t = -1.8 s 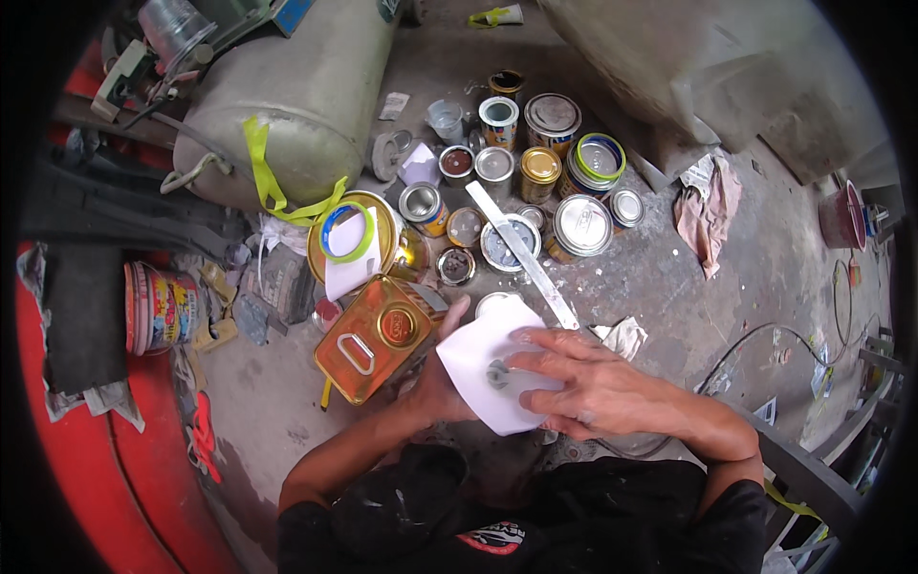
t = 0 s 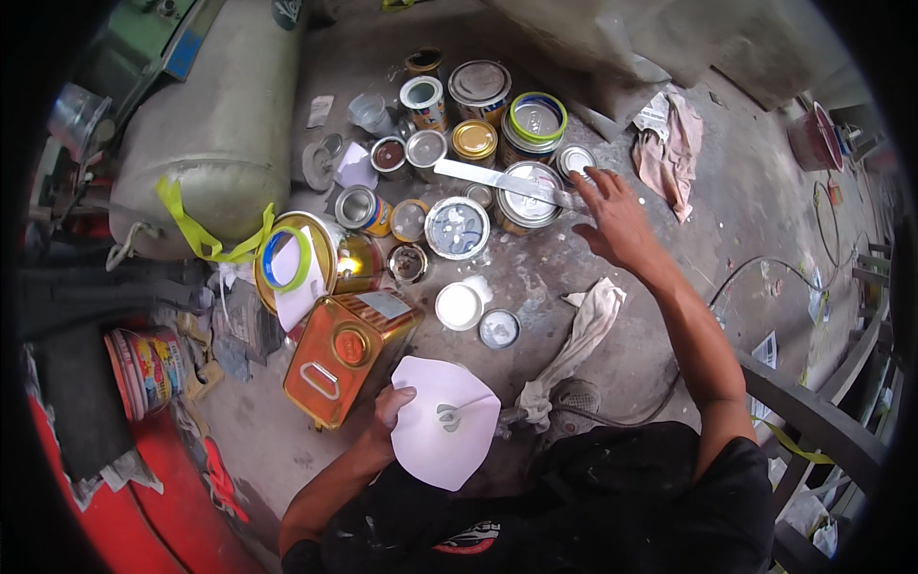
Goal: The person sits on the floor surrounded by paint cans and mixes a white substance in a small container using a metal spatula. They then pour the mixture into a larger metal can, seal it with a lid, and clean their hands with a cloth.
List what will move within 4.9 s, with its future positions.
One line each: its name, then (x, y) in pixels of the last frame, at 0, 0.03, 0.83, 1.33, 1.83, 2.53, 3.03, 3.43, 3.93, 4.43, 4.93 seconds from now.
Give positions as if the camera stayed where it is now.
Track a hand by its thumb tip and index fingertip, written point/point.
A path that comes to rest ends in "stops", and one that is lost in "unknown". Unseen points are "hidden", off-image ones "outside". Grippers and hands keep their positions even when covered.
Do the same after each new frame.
white paper cone strainer: (445, 422) (443, 424) (445, 420) (482, 387) (504, 396) (507, 409) stops
small clear plastic mixing cup: (459, 306) (459, 306) (464, 306) (576, 321) (577, 430) (559, 457) (560, 468) (553, 473) (549, 476) (539, 480) (533, 478)
left hand: (403, 392)/(432, 370) (399, 392)/(435, 372) (404, 392)/(435, 372) (490, 395)/(463, 352) (504, 395)/(492, 351) (513, 404)/(506, 362) (517, 409)/(503, 372) (518, 409)/(506, 370) stops
right hand: (577, 224)/(567, 183) (576, 226)/(567, 183) (465, 337)/(459, 281) (572, 366)/(555, 263) (608, 434)/(561, 353) (616, 451)/(561, 376) (622, 463)/(566, 386) (622, 465)/(575, 402) (614, 468)/(576, 409) (603, 469)/(578, 408) (595, 469)/(571, 406)

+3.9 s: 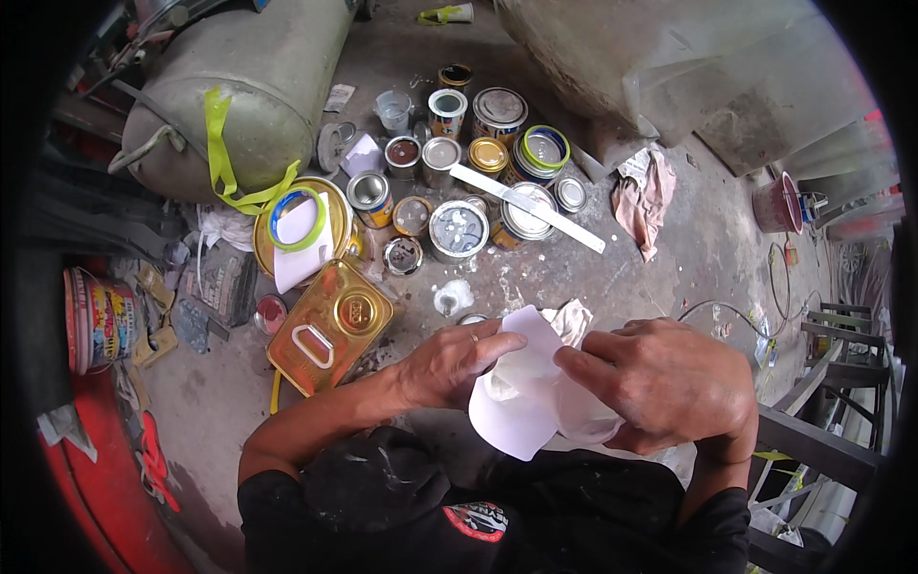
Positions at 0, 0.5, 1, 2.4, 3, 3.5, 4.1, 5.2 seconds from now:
white paper cone strainer: (515, 385) (515, 386) (515, 387) (486, 398) (478, 378) (486, 351) (528, 266) (513, 245)
small clear plastic mixing cup: (587, 406) (578, 411) (573, 410) (493, 262) (511, 253) (511, 253) hidden hidden
left hand: (514, 397)/(522, 339) (511, 394)/(521, 341) (511, 392)/(524, 341) (482, 398)/(484, 361) (477, 395)/(477, 341) (483, 388)/(497, 337) (493, 382)/(442, 273) (485, 386)/(456, 288)
right hand: (615, 429)/(587, 369) (607, 427)/(588, 369) (601, 427)/(583, 366) (495, 295)/(510, 245) (567, 355)/(554, 298) (551, 377)/(542, 363) (585, 319)/(578, 307) (568, 294)/(583, 256)

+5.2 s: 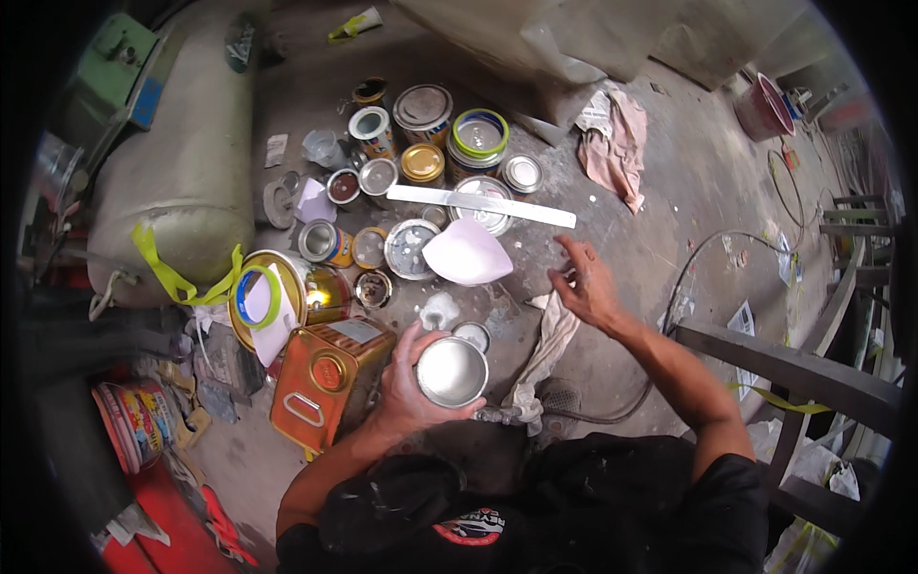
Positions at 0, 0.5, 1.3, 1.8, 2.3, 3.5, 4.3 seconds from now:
spray gun with metal cup: (452, 373) (452, 378) (491, 365) (507, 368) (462, 394) (473, 365) (488, 366)
round paint-stained metal lid: (472, 336) (472, 336) (472, 336) (472, 336) (472, 336) (514, 344) (582, 258)
off-white cloth rag: (551, 342) (552, 341) (579, 331) (598, 322) stops
left hand: (479, 402)/(415, 321) (474, 410)/(417, 325) (509, 407)/(461, 299) (524, 413)/(492, 309) (486, 428)/(467, 354) (504, 402)/(473, 309) (509, 407)/(480, 323)
right hand: (554, 277)/(559, 233) (566, 343)/(563, 327) (567, 342)/(574, 298) (519, 446)/(501, 410) (512, 439)/(485, 413) (513, 305)/(498, 295) (576, 238)/(565, 206)

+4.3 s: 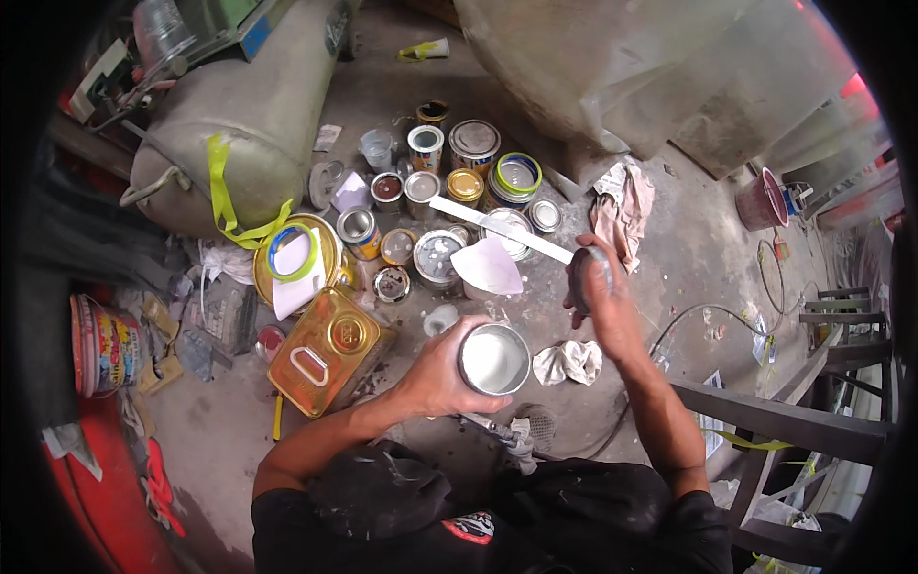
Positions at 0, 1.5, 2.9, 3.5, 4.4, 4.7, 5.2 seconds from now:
spray gun with metal cup: (493, 360) (480, 384) (480, 372) (496, 363) (467, 323) (448, 321) (456, 331)
round paint-stained metal lid: (590, 278) (474, 381) (473, 368) (497, 359) (466, 319) (453, 311) (461, 324)
green tape roll with blue core: (291, 251) (291, 251) (510, 249) (527, 307) (589, 282) (545, 323) (544, 334)
left hand: (506, 399)/(492, 323) (492, 406)/(490, 340) (478, 411)/(479, 328) (501, 400)/(497, 324) (486, 370)/(469, 290) (477, 358)/(460, 301) (480, 380)/(457, 308)
right hand: (589, 259)/(580, 240) (472, 402)/(457, 345) (515, 297)/(524, 285) (536, 360)/(520, 336) (564, 304)/(560, 296) (506, 357)/(512, 351) (491, 362)/(506, 357)

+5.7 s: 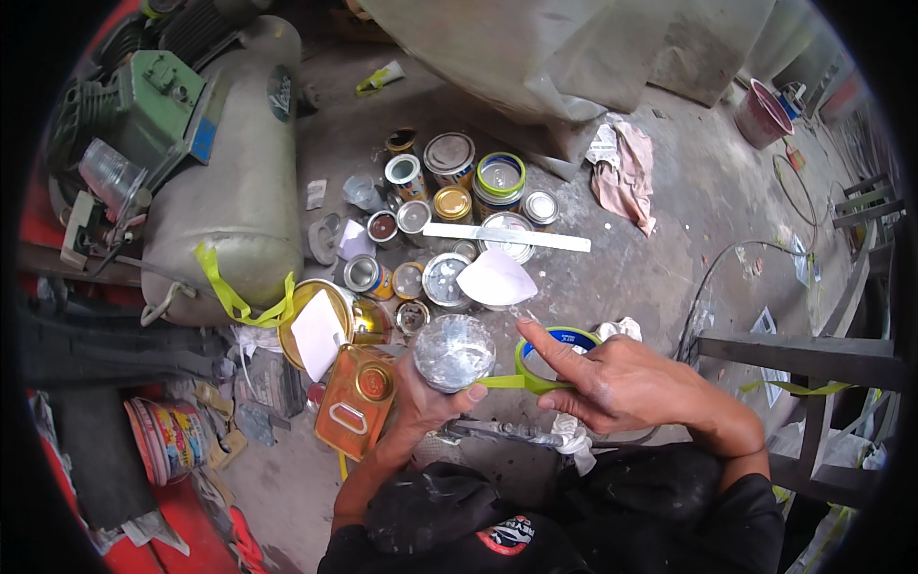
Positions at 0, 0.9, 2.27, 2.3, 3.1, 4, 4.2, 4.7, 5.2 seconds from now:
spray gun with metal cup: (455, 356) (508, 404) (505, 356) (498, 352) (464, 352) (491, 381) (510, 388) (518, 399) (543, 336)
round paint-stained metal lid: (455, 350) (508, 403) (505, 354) (498, 349) (464, 349) (491, 378) (510, 385) (518, 398) (544, 332)
green tape roll with blue core: (558, 359) (567, 321) (444, 402) (442, 407) (562, 322) (552, 302) (543, 260) (526, 217) (535, 215)
left hand: (483, 387)/(455, 334) (527, 448)/(508, 361) (533, 391)/(504, 341) (531, 387)/(501, 338) (498, 385)/(447, 323) (519, 416)/(479, 338) (527, 425)/(503, 346) (528, 434)/(514, 356) (562, 403)/(536, 279)
right hand: (553, 405)/(532, 347) (550, 378)/(535, 361) (437, 468)/(416, 444) (438, 472)/(415, 448) (542, 369)/(534, 346) (558, 324)/(550, 294) (561, 299)/(547, 281) (550, 236)/(536, 216) (556, 449)/(528, 386)

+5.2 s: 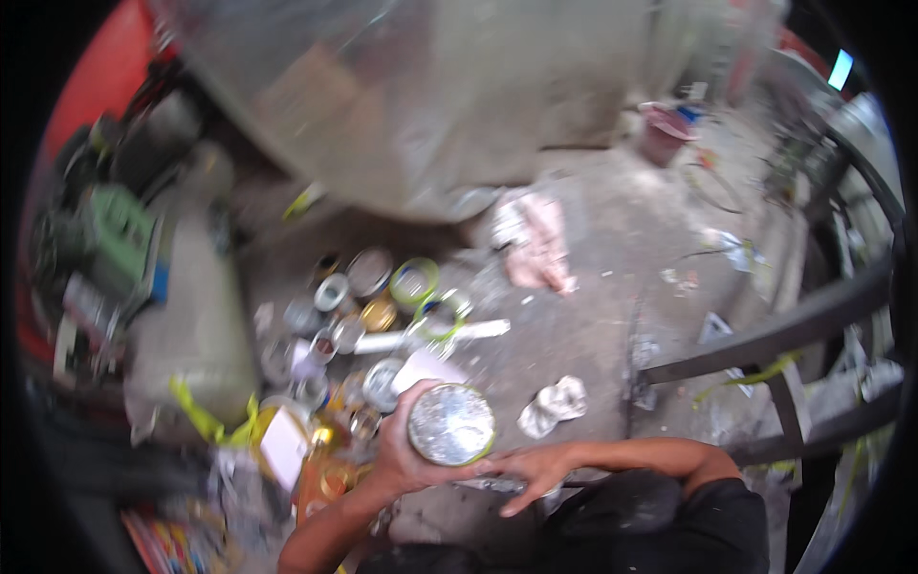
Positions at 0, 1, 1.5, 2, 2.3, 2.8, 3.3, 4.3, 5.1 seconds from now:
spray gun with metal cup: (452, 426) (513, 376) (543, 384) (653, 341) (646, 342) (640, 354) (636, 359) (571, 353) (560, 347)
round paint-stained metal lid: (452, 423) (513, 351) (611, 336) (681, 321) (675, 324) (679, 341) (674, 347) (582, 332) (569, 318)
off-white cloth rag: (554, 406) (554, 406) (554, 406) (554, 406) (554, 406) (554, 406) (554, 406) (509, 417) (495, 414)
left hand: (485, 476)/(436, 383) (532, 343)/(532, 336) (576, 349)/(564, 332) (589, 418)/(596, 425) (560, 390)/(565, 393) (517, 385)/(499, 354) (570, 362)/(570, 361) (502, 422)/(485, 422) (484, 421)/(467, 423)
right hand: (511, 515)/(473, 468) (493, 432)/(498, 413) (513, 425)/(518, 414) (619, 369)/(603, 388) (614, 374)/(596, 389) (598, 393)/(582, 398) (591, 399)/(579, 403) (548, 386)/(547, 409) (557, 388)/(579, 365)

